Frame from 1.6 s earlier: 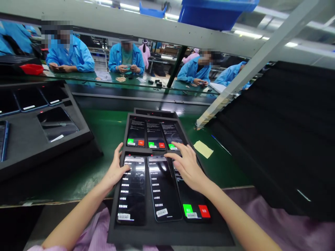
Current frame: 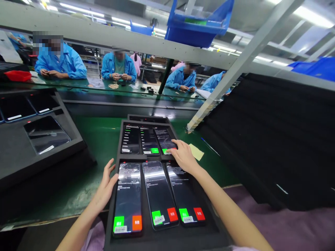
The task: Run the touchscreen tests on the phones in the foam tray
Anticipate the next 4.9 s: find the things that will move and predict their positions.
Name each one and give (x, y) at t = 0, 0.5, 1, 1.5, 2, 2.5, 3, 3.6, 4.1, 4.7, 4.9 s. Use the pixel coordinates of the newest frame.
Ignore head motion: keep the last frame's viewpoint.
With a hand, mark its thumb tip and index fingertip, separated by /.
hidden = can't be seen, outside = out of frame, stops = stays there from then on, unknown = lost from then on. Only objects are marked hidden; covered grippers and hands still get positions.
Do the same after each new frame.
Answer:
left hand: (116, 171)/(111, 159) (121, 214)/(108, 180) (112, 190)/(112, 172) (122, 131)/(126, 132) (124, 131)/(127, 131) (120, 131)/(123, 129) (118, 159)/(114, 153) (121, 174)/(112, 159) (122, 175)/(112, 159) (119, 164)/(118, 151) (123, 152)/(125, 150)
right hand: (172, 147)/(167, 151) (186, 209)/(177, 186) (166, 225)/(158, 223) (160, 132)/(153, 137) (153, 132)/(148, 135) (168, 130)/(162, 135) (183, 154)/(172, 156) (176, 183)/(165, 179) (168, 186)/(158, 178) (168, 161)/(158, 160) (154, 150)/(148, 150)

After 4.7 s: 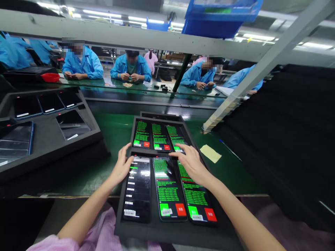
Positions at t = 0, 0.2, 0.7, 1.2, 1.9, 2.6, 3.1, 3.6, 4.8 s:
left hand: (131, 156)/(130, 144) (135, 146)/(137, 144) (133, 146)/(133, 140) (129, 202)/(120, 173) (128, 166)/(129, 155) (135, 128)/(139, 130) (134, 128)/(138, 130) (135, 128)/(138, 130) (129, 182)/(120, 163)
right hand: (179, 158)/(169, 156) (165, 146)/(159, 146) (180, 140)/(176, 148) (210, 202)/(194, 206) (182, 191)/(169, 186) (170, 130)/(163, 133) (166, 127)/(160, 131) (167, 127)/(160, 132) (206, 193)/(190, 186)

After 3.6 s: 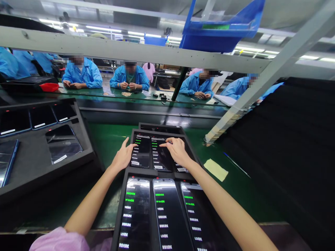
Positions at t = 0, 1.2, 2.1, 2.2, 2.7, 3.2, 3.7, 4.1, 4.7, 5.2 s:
left hand: (132, 144)/(136, 145) (124, 214)/(114, 185) (128, 201)/(119, 176) (128, 201)/(119, 176) (134, 166)/(135, 162) (124, 175)/(119, 162) (125, 244)/(117, 192) (121, 207)/(115, 181) (129, 151)/(135, 149) (130, 152)/(136, 154)
right hand: (167, 143)/(159, 147) (217, 233)/(196, 219) (196, 234)/(181, 209) (203, 234)/(186, 209) (165, 171)/(160, 168) (186, 168)/(181, 167) (208, 250)/(201, 215) outside (170, 150)/(162, 154) (170, 152)/(163, 158)

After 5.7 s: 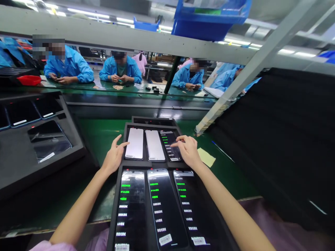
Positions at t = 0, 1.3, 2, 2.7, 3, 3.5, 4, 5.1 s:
left hand: (123, 145)/(129, 144) (116, 225)/(105, 187) (119, 212)/(106, 186) (131, 190)/(137, 155) (133, 181)/(140, 150) (133, 181)/(140, 152) (134, 180)/(142, 152) (124, 166)/(125, 156)
right hand: (179, 142)/(170, 148) (177, 231)/(164, 222) (202, 227)/(187, 215) (189, 186)/(182, 155) (183, 183)/(172, 149) (182, 183)/(170, 151) (181, 183)/(171, 148) (157, 185)/(148, 150)

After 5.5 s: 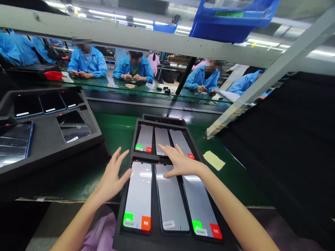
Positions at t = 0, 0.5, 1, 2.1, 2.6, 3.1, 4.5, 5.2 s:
left hand: (129, 168)/(127, 153) (126, 209)/(116, 182) (123, 209)/(117, 182) (118, 192)/(109, 174) (125, 159)/(130, 155) (139, 132)/(143, 137) (127, 204)/(124, 178) (128, 198)/(123, 178)
right hand: (164, 177)/(159, 145) (161, 169)/(158, 149) (184, 159)/(181, 153) (187, 218)/(188, 199) (215, 204)/(200, 202) (189, 145)/(180, 152) (177, 237)/(167, 219) (218, 235)/(202, 222)

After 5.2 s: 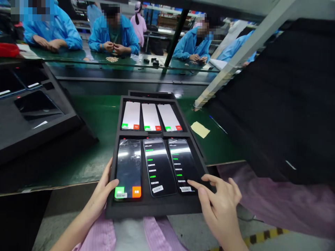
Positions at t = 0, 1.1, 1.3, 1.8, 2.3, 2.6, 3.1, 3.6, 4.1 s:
left hand: (117, 174)/(113, 158) (122, 122)/(128, 125) (122, 122)/(127, 126) (122, 123)/(127, 124) (123, 124)/(128, 129) (121, 123)/(127, 121) (118, 132)/(117, 121) (119, 186)/(108, 159) (108, 161)/(110, 148)
right hand: (200, 189)/(187, 182) (177, 121)/(167, 126) (176, 121)/(166, 125) (156, 117)/(147, 122) (154, 121)/(147, 127) (163, 117)/(154, 125) (191, 122)/(177, 132) (199, 189)/(184, 186) (177, 186)/(161, 178)

